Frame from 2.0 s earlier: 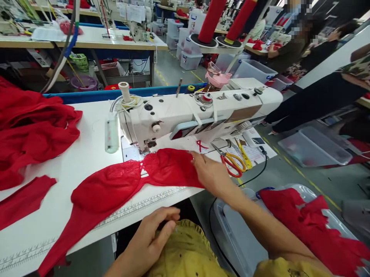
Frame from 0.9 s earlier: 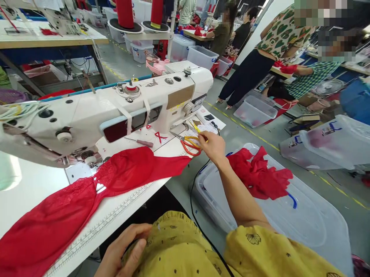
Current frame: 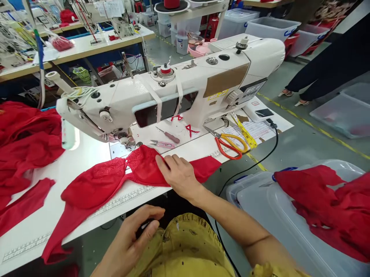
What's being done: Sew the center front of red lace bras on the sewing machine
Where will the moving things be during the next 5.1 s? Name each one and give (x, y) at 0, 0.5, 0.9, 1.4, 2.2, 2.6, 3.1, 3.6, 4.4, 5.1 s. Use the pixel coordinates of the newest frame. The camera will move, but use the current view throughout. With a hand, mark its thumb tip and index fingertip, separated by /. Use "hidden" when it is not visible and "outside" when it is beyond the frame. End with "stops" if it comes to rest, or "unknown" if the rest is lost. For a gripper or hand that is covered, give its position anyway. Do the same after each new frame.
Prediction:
red lace bra: (127, 171) (128, 176) (136, 171) (134, 167) (134, 167) (133, 166) (133, 169) stops
pink thread snips: (163, 144) (157, 144) (137, 167) (133, 163) (132, 160) (130, 159) (124, 160) (124, 164) stops
left hand: (158, 220)/(165, 213) (114, 187)/(122, 183) (124, 169)/(118, 163) (117, 162)/(115, 170) (118, 160)/(121, 168) (116, 163)/(118, 169) (116, 161)/(121, 166) stops
right hand: (168, 164)/(157, 155) (164, 142)/(162, 142) (147, 168)/(141, 167) (125, 167)/(129, 165) (129, 163)/(131, 165) (122, 160)/(129, 166) (127, 165)/(129, 156) (127, 168)/(131, 160) (132, 165)/(129, 160) (130, 167)/(129, 160)

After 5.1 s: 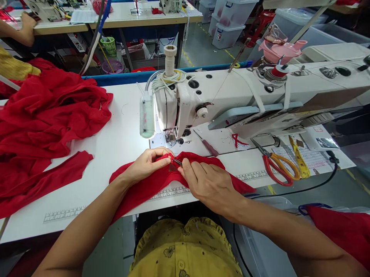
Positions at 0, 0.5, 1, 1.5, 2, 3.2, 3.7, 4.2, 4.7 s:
pink thread snips: (178, 162) (178, 162) (178, 162) (177, 162) (180, 163) (177, 162) (179, 161) (184, 159) (185, 159)
right hand: (186, 168)/(185, 161) (186, 167)/(184, 161) (186, 166)/(186, 160) (187, 167)/(186, 160) (187, 169)/(189, 162) (187, 168)/(186, 161) (187, 168)/(188, 162) (178, 163)/(187, 168) (178, 161)/(187, 167)

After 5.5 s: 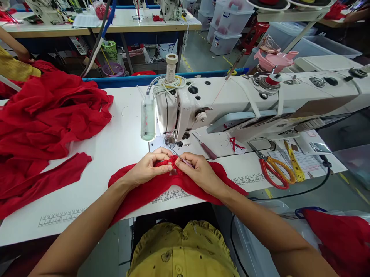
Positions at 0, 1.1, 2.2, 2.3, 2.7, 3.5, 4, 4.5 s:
pink thread snips: (185, 162) (178, 167) (177, 166) (177, 166) (179, 166) (185, 164) (184, 168) (187, 177)
left hand: (175, 166)/(174, 171) (175, 165)/(172, 170) (174, 165)/(171, 171) (174, 165)/(172, 171) (175, 165)/(172, 171) (174, 166)/(172, 168) (165, 178)/(173, 170) (171, 178)/(173, 165)
right hand: (176, 161)/(183, 170) (187, 172)/(184, 165) (190, 172)/(183, 165) (189, 172)/(184, 164) (184, 173)/(185, 167) (177, 162)/(180, 166) (186, 164)/(177, 163) (183, 172)/(176, 169)

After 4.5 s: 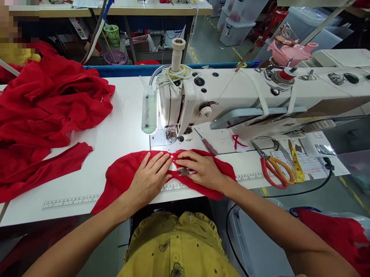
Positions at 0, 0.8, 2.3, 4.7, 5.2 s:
red lace bra: (173, 165) (173, 154) (174, 158) outside outside
pink thread snips: (186, 172) (184, 170) (198, 144) stops
right hand: (183, 167)/(175, 164) (179, 171)/(174, 158) (175, 173)/(171, 155) outside outside

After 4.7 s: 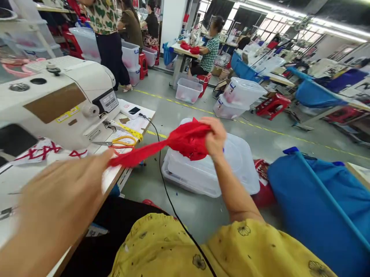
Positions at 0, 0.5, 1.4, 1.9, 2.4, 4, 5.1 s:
red lace bra: (173, 142) (211, 173) (207, 150) (207, 150) (207, 150) hidden hidden
bunch of red bras: (194, 150) (194, 150) (195, 133) (205, 112) (221, 131) hidden hidden
right hand: (208, 136)/(197, 125) (251, 157)/(244, 150) (186, 148)/(187, 139) (213, 107)/(211, 108) (229, 152)/(222, 146) unknown

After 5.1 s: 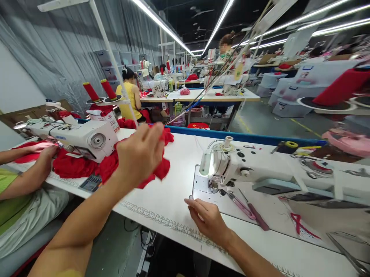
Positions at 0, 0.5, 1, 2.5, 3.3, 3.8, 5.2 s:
red lace bra: (151, 165) (203, 265) (200, 190) (208, 205) (207, 204) (206, 202) (204, 201)
left hand: (159, 140)/(162, 131) (179, 251)/(179, 246) (157, 188)/(165, 180) (204, 211)/(209, 203) (205, 198)/(200, 198) (204, 193)/(203, 197) (198, 201)/(203, 199)

